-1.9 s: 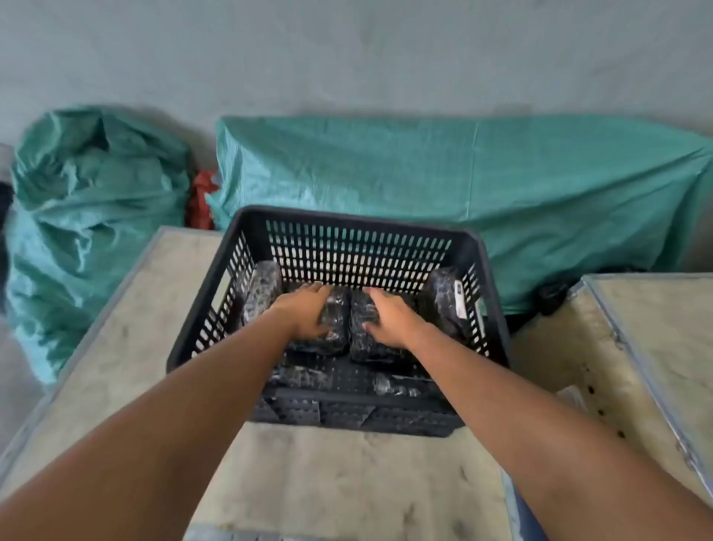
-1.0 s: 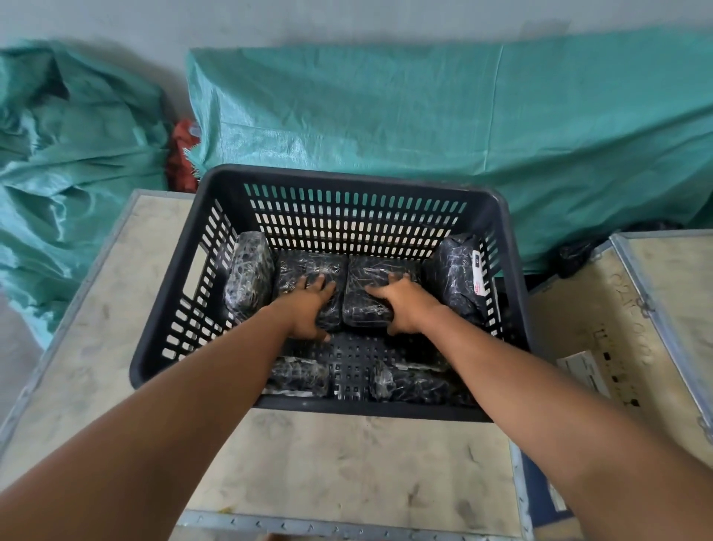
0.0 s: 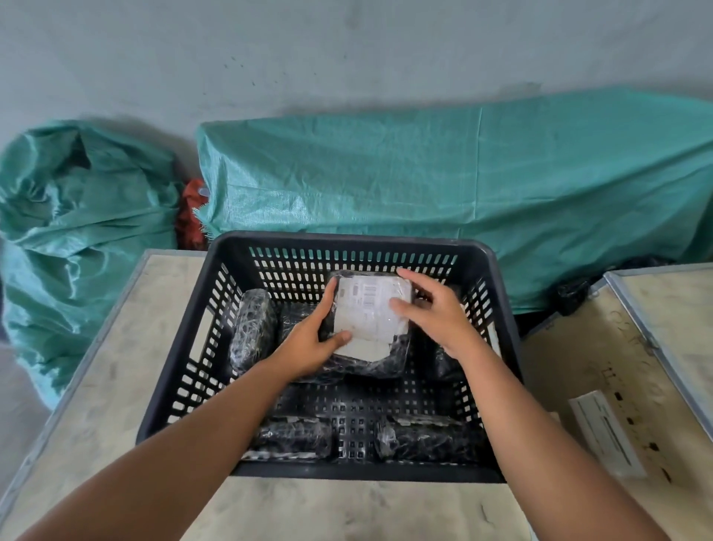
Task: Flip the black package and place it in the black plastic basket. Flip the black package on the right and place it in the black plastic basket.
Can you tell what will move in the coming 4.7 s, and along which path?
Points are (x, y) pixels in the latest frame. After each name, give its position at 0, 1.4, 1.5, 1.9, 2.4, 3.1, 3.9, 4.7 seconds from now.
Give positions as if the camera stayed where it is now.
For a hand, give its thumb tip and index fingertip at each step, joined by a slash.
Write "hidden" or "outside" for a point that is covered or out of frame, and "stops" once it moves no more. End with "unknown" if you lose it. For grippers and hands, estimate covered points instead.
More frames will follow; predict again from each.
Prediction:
black wrapped package with white label: (369, 322) (388, 360) (390, 358) (402, 389) stops
black package with red-printed label: (448, 346) (448, 346) (448, 346) (448, 346) (445, 339) (444, 321) (413, 301) (394, 339)
left hand: (354, 333)/(334, 277) (367, 383)/(361, 331) (365, 382)/(360, 329) (364, 386)/(359, 329) (365, 385)/(360, 329) (421, 385)/(399, 302) (362, 293)/(371, 247) (370, 368)/(371, 316)
right hand: (387, 303)/(394, 269) (414, 369)/(394, 325) (413, 365)/(394, 322) (406, 318)/(406, 290) (423, 342)/(431, 299) (440, 294)/(469, 268) (421, 316)/(435, 250) (401, 361)/(413, 313)

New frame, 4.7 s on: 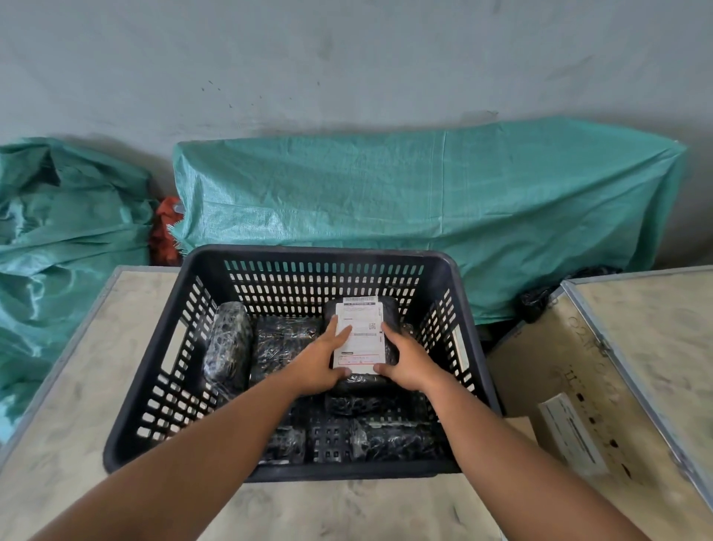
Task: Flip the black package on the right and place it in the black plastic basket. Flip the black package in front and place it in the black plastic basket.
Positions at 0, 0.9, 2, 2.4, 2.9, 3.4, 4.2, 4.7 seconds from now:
black package with red-printed label: (362, 342) (370, 361) (364, 398) stops
black wrapped package with barcode label: (397, 440) (397, 440) (378, 405) (378, 360) (374, 314) (363, 330) (355, 336) (355, 336)
left hand: (343, 375)/(344, 325) (364, 381)/(367, 338) (355, 406)/(369, 367) (337, 333)/(340, 308) (368, 316)/(354, 271) (356, 359)/(340, 308) (289, 330)/(279, 282) (173, 365)/(172, 322)
right hand: (373, 368)/(385, 322) (397, 377)/(391, 340) (399, 401)/(392, 376) (399, 386)/(431, 307) (383, 340)/(397, 273) (372, 347)/(382, 305) (374, 348)/(399, 309) (264, 366)/(267, 315)

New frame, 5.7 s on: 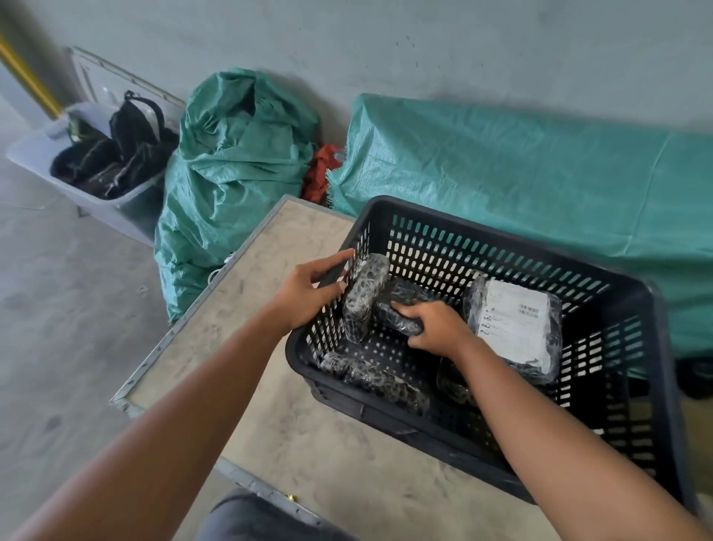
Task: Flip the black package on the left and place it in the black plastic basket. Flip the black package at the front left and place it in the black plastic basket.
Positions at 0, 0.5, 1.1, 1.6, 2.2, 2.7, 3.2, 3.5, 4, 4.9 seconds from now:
black wrapped package with white label: (403, 307) (416, 314) (483, 315) (431, 285) (425, 307) (419, 322) (419, 318) (420, 322) (413, 341) (413, 341)
left hand: (343, 287)/(352, 252) (342, 285)/(353, 251) (433, 296)/(452, 273) (401, 276)/(411, 254) (405, 321)/(404, 277) (395, 351)/(395, 302) (392, 336)/(397, 298) (393, 329)/(404, 307) (354, 282)/(355, 236) (341, 287)/(357, 247)
right hand: (416, 337)/(394, 304) (438, 302)/(419, 279) (537, 290)/(517, 259) (436, 313)/(461, 261) (432, 328)/(445, 294) (435, 340)/(437, 318) (436, 353)/(439, 313) (423, 341)/(428, 315) (402, 293)/(414, 269) (370, 303)/(382, 276)

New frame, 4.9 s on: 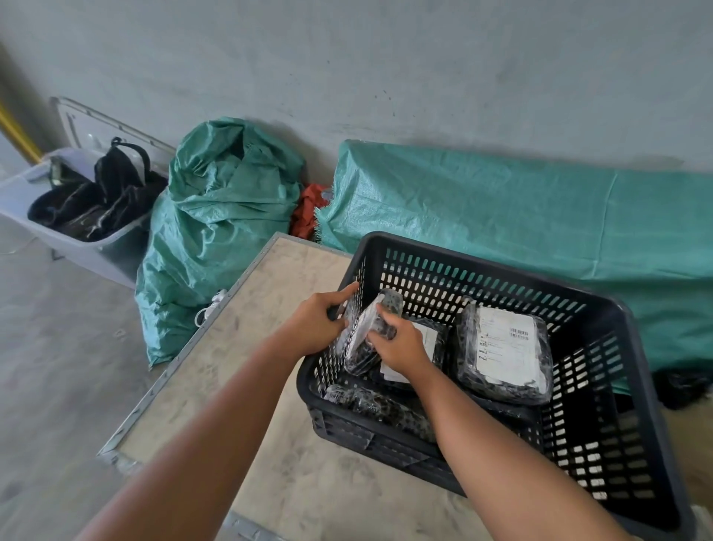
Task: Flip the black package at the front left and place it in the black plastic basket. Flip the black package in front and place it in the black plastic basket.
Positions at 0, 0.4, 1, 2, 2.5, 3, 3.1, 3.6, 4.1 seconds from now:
black bubble-wrapped package with label: (372, 331) (398, 329) (465, 328) (429, 337) (435, 330) (444, 327) (449, 324) (479, 350) (479, 350)
black wrapped package with barcode label: (379, 409) (379, 409) (379, 409) (379, 409) (379, 409) (379, 409) (379, 409) (395, 412) (389, 399)
left hand: (343, 319)/(357, 280) (363, 329)/(358, 279) (416, 315)/(436, 287) (399, 381)/(407, 317) (392, 365)/(394, 311) (405, 351)/(402, 312) (407, 336)/(407, 302) (383, 414)/(393, 399) (374, 407)/(393, 389)
right hand: (370, 334)/(380, 307) (407, 313)/(401, 285) (507, 291)/(492, 259) (427, 362)/(444, 318) (425, 359)/(446, 323) (426, 348)/(444, 318) (434, 335)/(442, 306) (423, 426)/(415, 406) (422, 418)/(415, 403)

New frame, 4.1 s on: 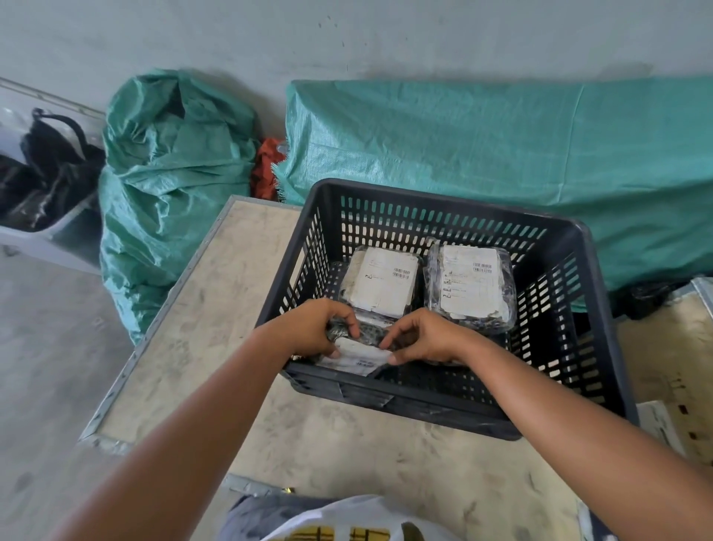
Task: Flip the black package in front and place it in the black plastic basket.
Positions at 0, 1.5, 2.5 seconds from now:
black wrapped package with barcode label: (354, 348) (390, 262) (388, 266)
left hand: (339, 357)/(356, 337) (370, 280)/(373, 234) (375, 300)/(371, 245)
right hand: (388, 361)/(381, 348) (398, 279)/(412, 232) (384, 293)/(411, 253)

